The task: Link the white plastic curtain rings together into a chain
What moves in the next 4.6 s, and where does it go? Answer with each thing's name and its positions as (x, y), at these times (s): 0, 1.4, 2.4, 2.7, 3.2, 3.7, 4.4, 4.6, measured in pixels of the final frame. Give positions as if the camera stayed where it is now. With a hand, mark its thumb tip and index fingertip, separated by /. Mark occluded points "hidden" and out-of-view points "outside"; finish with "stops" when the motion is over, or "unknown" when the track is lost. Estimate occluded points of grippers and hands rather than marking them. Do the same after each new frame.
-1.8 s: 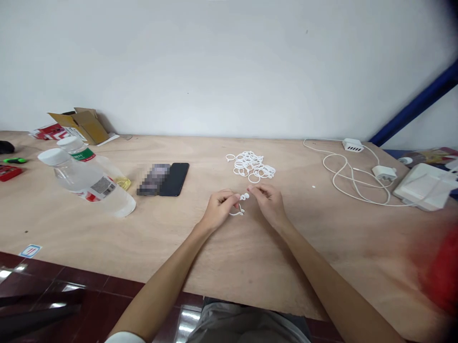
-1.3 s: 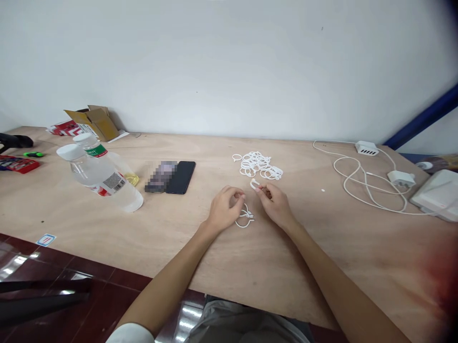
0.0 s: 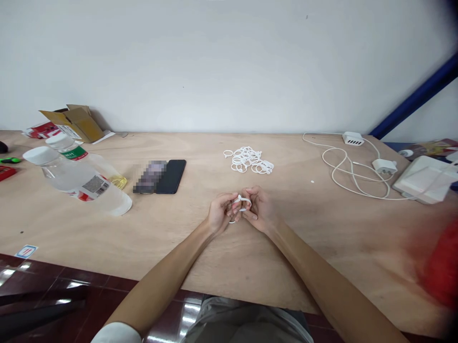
white plastic curtain ring: (243, 203) (231, 206) hidden hidden hidden hidden hidden hidden
white plastic curtain ring: hidden (260, 177) (243, 198) (246, 198) (244, 219) (251, 227) stops
white plastic curtain ring: hidden hidden hidden hidden (242, 169) (239, 178) (239, 197) (245, 199)
left hand: (239, 192)/(233, 208) (234, 202)/(238, 202) (243, 190)/(236, 204) (239, 189)/(232, 202) (249, 209)/(246, 219) (231, 184)/(237, 184) (241, 190)/(237, 198) (241, 191)/(236, 202)
right hand: (245, 187)/(249, 203) (257, 184)/(255, 184) (241, 196)/(242, 197) (250, 188)/(250, 199) (242, 176)/(240, 169) (242, 181)/(243, 182) (244, 196)/(242, 199) (247, 191)/(251, 200)

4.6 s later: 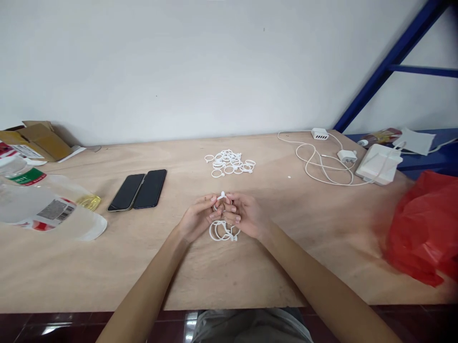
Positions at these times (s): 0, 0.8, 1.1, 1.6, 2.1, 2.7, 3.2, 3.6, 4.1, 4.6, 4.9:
white plastic curtain ring: (223, 203) (213, 214) (210, 229) stops
white plastic curtain ring: hidden (227, 172) (227, 180) (225, 194) (222, 203) (219, 203) (229, 211) (229, 211) hidden hidden hidden
white plastic curtain ring: (216, 173) (216, 173) (216, 173) (216, 173) (216, 173) (216, 173) (216, 173) (218, 191) (220, 202) (226, 208) (224, 202)
left hand: (219, 196)/(216, 207) (223, 213)/(224, 212) (220, 197)/(219, 198) (218, 193)/(222, 192) (220, 194)/(220, 205) (223, 201)/(221, 207) (220, 204)/(222, 202) (212, 193)/(213, 182) (218, 194)/(213, 208) (224, 206)/(225, 210) (225, 209)/(227, 204)
right hand: (226, 195)/(231, 203) (229, 178)/(227, 171) (231, 182)/(230, 184) (228, 191)/(227, 183) (221, 195)/(225, 205) (235, 183)/(232, 185) (228, 178)/(219, 169) (221, 190)/(220, 193) (223, 197)/(231, 205) (237, 182)/(233, 181) (235, 177)/(234, 173)

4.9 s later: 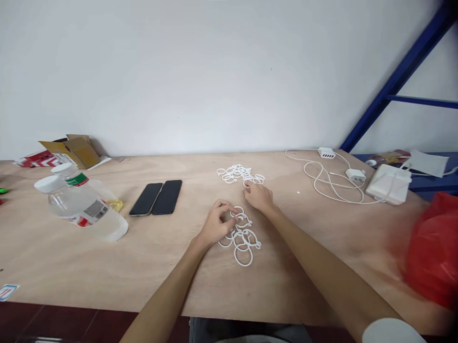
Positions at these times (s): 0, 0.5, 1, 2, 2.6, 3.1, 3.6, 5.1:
white plastic curtain ring: (248, 184) (239, 202) (238, 213) (237, 212) (239, 211) hidden hidden hidden
white plastic curtain ring: hidden (242, 198) (250, 196) (248, 198) (246, 198) (238, 212) (242, 214) (229, 214)
left hand: (237, 219)/(239, 214) (230, 203)/(235, 200) (236, 205)/(234, 215) (234, 212)/(235, 221) (235, 209)/(236, 201) (235, 204)/(236, 209) (240, 209)/(237, 218) (236, 211)/(235, 211)
right hand: (246, 190)/(245, 187) (243, 195)/(241, 204) (239, 203)/(238, 214) (253, 192)/(248, 196) (246, 204)/(243, 202) (238, 206)/(237, 215) (244, 199)/(247, 213) (257, 195)/(258, 182)

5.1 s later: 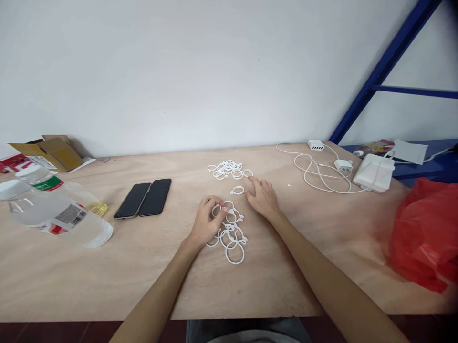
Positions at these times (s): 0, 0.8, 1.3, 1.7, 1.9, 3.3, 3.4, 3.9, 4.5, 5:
white plastic curtain ring: (238, 191) (220, 207) (222, 209) (218, 205) (215, 206) hidden hidden hidden hidden hidden
white plastic curtain ring: (248, 173) (248, 173) (248, 173) (248, 173) (248, 173) (220, 208) (220, 208) (218, 201) (210, 194) hidden
left hand: (225, 208)/(225, 208) (222, 202)/(224, 207) (218, 201)/(215, 211) (212, 196)/(213, 207) (214, 200)/(216, 205) (218, 200)/(220, 212) (217, 198)/(217, 213) (211, 195)/(211, 208) (211, 190)/(214, 198) (217, 197)/(219, 200)
right hand: (248, 190)/(249, 177) (221, 202)/(223, 211) (222, 202)/(232, 209) (224, 197)/(225, 205) (239, 192)/(236, 189) (222, 201)/(226, 210) (223, 199)/(228, 210) (233, 190)/(229, 193) (249, 186)/(247, 192) (243, 184)/(239, 178)

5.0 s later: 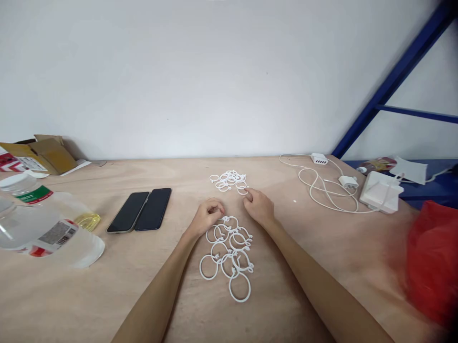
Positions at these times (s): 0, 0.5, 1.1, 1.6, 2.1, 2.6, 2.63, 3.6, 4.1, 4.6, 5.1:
white plastic curtain ring: (243, 191) (226, 201) (227, 204) (218, 211) (216, 210) (214, 221) (214, 221) (214, 221) (214, 221) hidden hidden
white plastic curtain ring: hidden (240, 185) (240, 185) (240, 185) (240, 185) (240, 186) (239, 188) (223, 199) (223, 203) (224, 208) (226, 212)
left hand: (222, 213)/(223, 216) (223, 199)/(224, 197) (230, 204)/(230, 205) (219, 199)/(211, 213) (217, 201)/(211, 213) (219, 200)/(223, 195) (218, 198)/(222, 194) (225, 201)/(224, 207) (220, 193)/(213, 209) (227, 208)/(228, 212) (217, 197)/(220, 197)
right hand: (248, 198)/(244, 190) (228, 202)/(230, 206) (225, 204)/(230, 203) (218, 199)/(224, 211) (222, 199)/(221, 210) (239, 196)/(239, 191) (239, 196)/(239, 192) (226, 197)/(224, 192) (227, 198)/(229, 206) (232, 192)/(229, 195) (231, 198)/(228, 195)

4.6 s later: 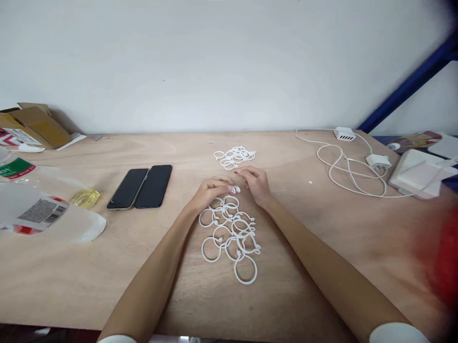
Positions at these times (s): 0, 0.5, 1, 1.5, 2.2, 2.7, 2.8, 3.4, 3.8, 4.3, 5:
white plastic curtain ring: (230, 165) (233, 169) (231, 176) (228, 182) (231, 182) (226, 182) (226, 181) (227, 181) (230, 190) hidden hidden
left hand: (233, 188)/(233, 193) (222, 176)/(225, 177) (229, 177)/(230, 171) (229, 179)/(226, 178) (234, 182)/(227, 183) (222, 180)/(218, 190) (222, 181)/(217, 195) (223, 180)/(215, 193) (223, 189)/(223, 183) (219, 185)/(222, 178) (219, 177)/(221, 168)
right hand: (239, 171)/(236, 174) (237, 178)/(234, 174) (232, 174)/(231, 176) (229, 181)/(231, 181) (234, 178)/(233, 182) (231, 179)/(232, 186) (232, 179)/(235, 188) (232, 176)/(237, 185) (242, 171)/(236, 160) (231, 172)/(231, 170) (227, 170)/(225, 171)

